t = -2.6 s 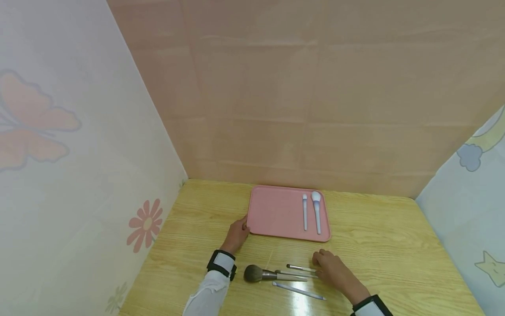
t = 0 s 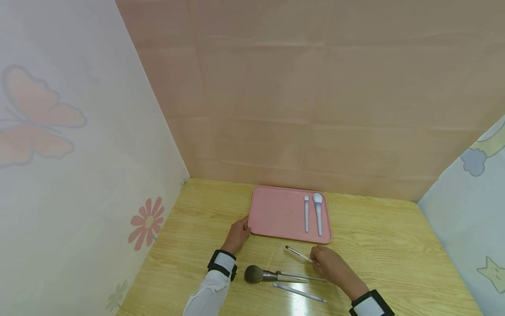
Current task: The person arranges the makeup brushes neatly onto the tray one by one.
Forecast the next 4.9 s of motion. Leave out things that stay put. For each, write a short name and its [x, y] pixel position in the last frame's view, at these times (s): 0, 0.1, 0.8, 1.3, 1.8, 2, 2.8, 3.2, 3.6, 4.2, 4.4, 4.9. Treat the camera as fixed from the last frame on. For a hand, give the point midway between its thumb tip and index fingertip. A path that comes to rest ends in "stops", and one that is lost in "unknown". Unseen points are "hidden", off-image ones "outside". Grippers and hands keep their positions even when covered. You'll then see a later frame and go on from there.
thin white makeup brush with dark tip: [306, 258] [306, 257] [304, 252] [301, 246] [301, 243] [300, 241] [298, 236] [297, 233] [296, 230] [296, 227] [296, 225] [296, 222]
right hand: [319, 267] [319, 266] [315, 261] [313, 256] [311, 253] [310, 252] [308, 248] [307, 246] [305, 242] [304, 238] [305, 237] [303, 232]

